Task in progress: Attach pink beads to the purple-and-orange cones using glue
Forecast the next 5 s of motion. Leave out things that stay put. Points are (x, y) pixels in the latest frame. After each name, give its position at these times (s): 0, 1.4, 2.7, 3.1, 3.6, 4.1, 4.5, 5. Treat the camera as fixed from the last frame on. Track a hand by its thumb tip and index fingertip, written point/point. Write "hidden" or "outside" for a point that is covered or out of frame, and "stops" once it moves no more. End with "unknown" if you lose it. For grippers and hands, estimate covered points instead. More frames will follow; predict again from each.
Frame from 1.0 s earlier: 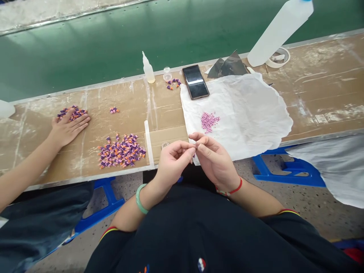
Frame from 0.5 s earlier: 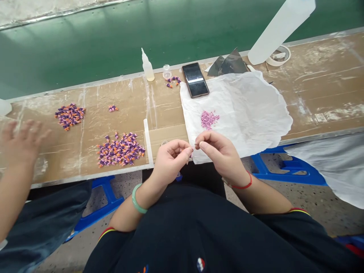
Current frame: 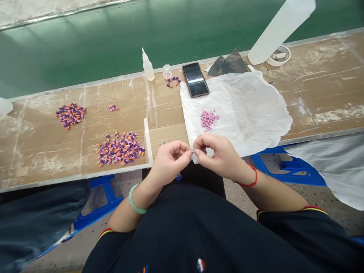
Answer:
purple-and-orange cone: (190, 159) (153, 162) (158, 156) (157, 158) (158, 157) (161, 155) (163, 155) (160, 154)
small pink bead: (193, 152) (166, 145) (161, 157) (160, 158) (161, 158) (165, 156) (166, 154) (163, 154)
left hand: (193, 154)/(189, 157) (156, 153)/(152, 157) (160, 160)/(157, 160) (155, 162)/(155, 161) (158, 161)/(155, 162) (163, 158)/(160, 157) (165, 158)/(162, 157) (162, 158)/(160, 158)
right hand: (197, 152)/(200, 156) (168, 145)/(173, 149) (164, 156)/(169, 162) (162, 157)/(165, 165) (163, 157)/(166, 166) (169, 152)/(169, 159) (168, 154)/(169, 162) (166, 154)/(167, 160)

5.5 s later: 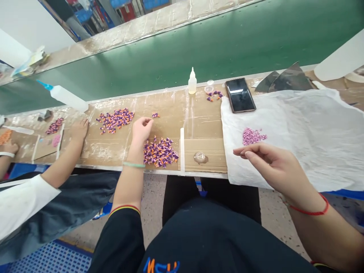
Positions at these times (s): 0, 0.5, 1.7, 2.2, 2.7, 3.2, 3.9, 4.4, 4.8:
purple-and-orange cone: hidden hidden (185, 155) (216, 185) (234, 184) (234, 179) (230, 181) (229, 183) (229, 179)
small pink bead: hidden hidden hidden (249, 151) (241, 163) (239, 165) (234, 173) stops
right hand: (245, 153)/(239, 157) (271, 152)/(262, 155) (252, 150)/(252, 153) (249, 152)/(249, 156) (243, 162)/(244, 167) (242, 165)/(240, 169) (238, 175)/(244, 182) (238, 177)/(234, 184) (234, 175)/(235, 180)

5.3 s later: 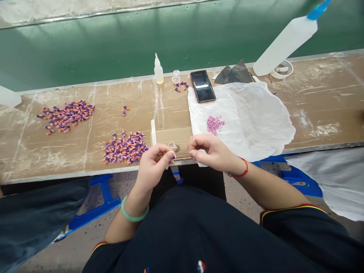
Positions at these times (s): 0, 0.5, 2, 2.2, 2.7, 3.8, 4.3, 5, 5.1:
purple-and-orange cone: (173, 158) (158, 162) (168, 161) (169, 161) (169, 161) hidden hidden hidden hidden
purple-and-orange cone: (124, 113) (124, 113) (124, 113) (124, 113) (124, 113) hidden (144, 128) (175, 156) (177, 159)
small pink bead: (189, 152) (172, 142) (172, 162) (172, 162) (172, 161) hidden hidden hidden hidden
left hand: (175, 152)/(172, 157) (163, 162)/(158, 163) (171, 164)/(166, 164) (171, 164)/(166, 163) (171, 164)/(166, 164) (125, 114)/(124, 112) (145, 128)/(142, 126) (175, 152)/(171, 157) (176, 153)/(173, 159)
right hand: (192, 153)/(195, 156) (178, 146)/(182, 148) (176, 163)/(176, 167) (174, 163)/(174, 167) (172, 162)/(176, 168) (232, 130)/(230, 134) (224, 136)/(221, 138) (219, 136)/(218, 138) (217, 136)/(217, 139)

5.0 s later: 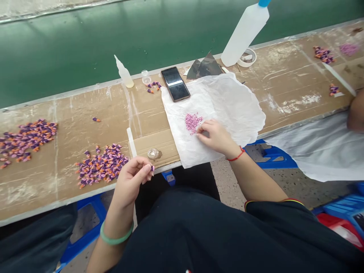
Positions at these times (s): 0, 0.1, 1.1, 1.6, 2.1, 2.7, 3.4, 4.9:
purple-and-orange cone: (152, 169) (155, 172) (180, 179) (175, 177) (174, 185) (172, 183) (147, 179) (81, 207)
small pink bead: hidden (195, 134) (182, 157) (178, 157) (181, 164) (178, 166) (170, 161) (133, 174)
left hand: (152, 164)/(150, 169) (154, 165)/(153, 171) (189, 166)/(187, 161) (180, 158)/(178, 164) (185, 167)/(177, 172) (176, 166)/(172, 173) (157, 165)/(157, 167) (127, 185)/(130, 178)
right hand: (198, 134)/(199, 137) (197, 134)/(197, 137) (186, 155)/(183, 160) (181, 157)/(180, 159) (185, 164)/(188, 170) (181, 163)/(182, 169) (172, 161)/(175, 165) (135, 175)/(139, 176)

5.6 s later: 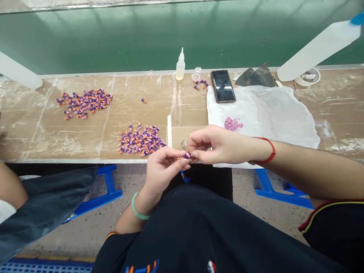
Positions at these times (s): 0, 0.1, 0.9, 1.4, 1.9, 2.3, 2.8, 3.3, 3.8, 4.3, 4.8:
purple-and-orange cone: (187, 155) (187, 155) (186, 153) (194, 160) (197, 161) (189, 151) hidden hidden hidden hidden hidden
purple-and-orange cone: (144, 101) (144, 101) (144, 101) (144, 101) (144, 101) (144, 101) (144, 101) (143, 99) (169, 123) (190, 155) (217, 165)
small pink bead: (191, 155) (191, 155) (189, 154) (197, 160) (199, 162) (192, 152) hidden hidden hidden hidden hidden
small pink bead: hidden hidden hidden hidden hidden hidden hidden hidden hidden (237, 131) (236, 139)
left hand: (190, 160)/(183, 157) (191, 160)/(184, 157) (189, 157)/(185, 156) (195, 163)/(196, 163) (200, 164)/(197, 163) (195, 154)/(188, 152) (144, 119)/(144, 119) (144, 100)/(145, 101) (175, 122)/(168, 120) (194, 154)/(186, 156) (223, 159)/(218, 152)
right hand: (194, 157)/(198, 158) (194, 158)/(198, 159) (193, 153)/(195, 158) (200, 156)/(202, 165) (204, 159)/(211, 169) (202, 149)/(203, 156) (228, 132)/(226, 141) (250, 134)/(244, 142) (245, 140)/(241, 140) (240, 133)/(239, 134) (237, 138)/(238, 142)

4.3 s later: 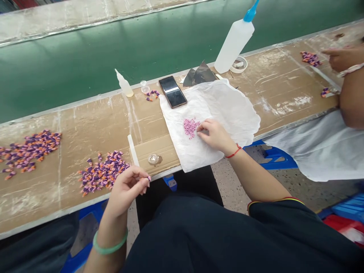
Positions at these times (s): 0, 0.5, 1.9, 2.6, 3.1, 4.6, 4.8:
purple-and-orange cone: (148, 179) (175, 181) (172, 183) (173, 187) (169, 187) (134, 190) (133, 191)
small pink bead: (197, 132) (190, 144) (172, 166) (177, 174) (175, 175) (151, 157) (149, 159)
left hand: (150, 178)/(146, 180) (178, 173)/(177, 164) (174, 170)/(174, 172) (179, 174)/(173, 180) (173, 174)/(170, 178) (146, 182)/(143, 183) (144, 182)/(141, 182)
right hand: (200, 133)/(199, 134) (191, 143)/(193, 147) (174, 170)/(176, 171) (180, 175)/(182, 178) (177, 176)/(181, 179) (157, 156)/(161, 156) (155, 159)/(159, 160)

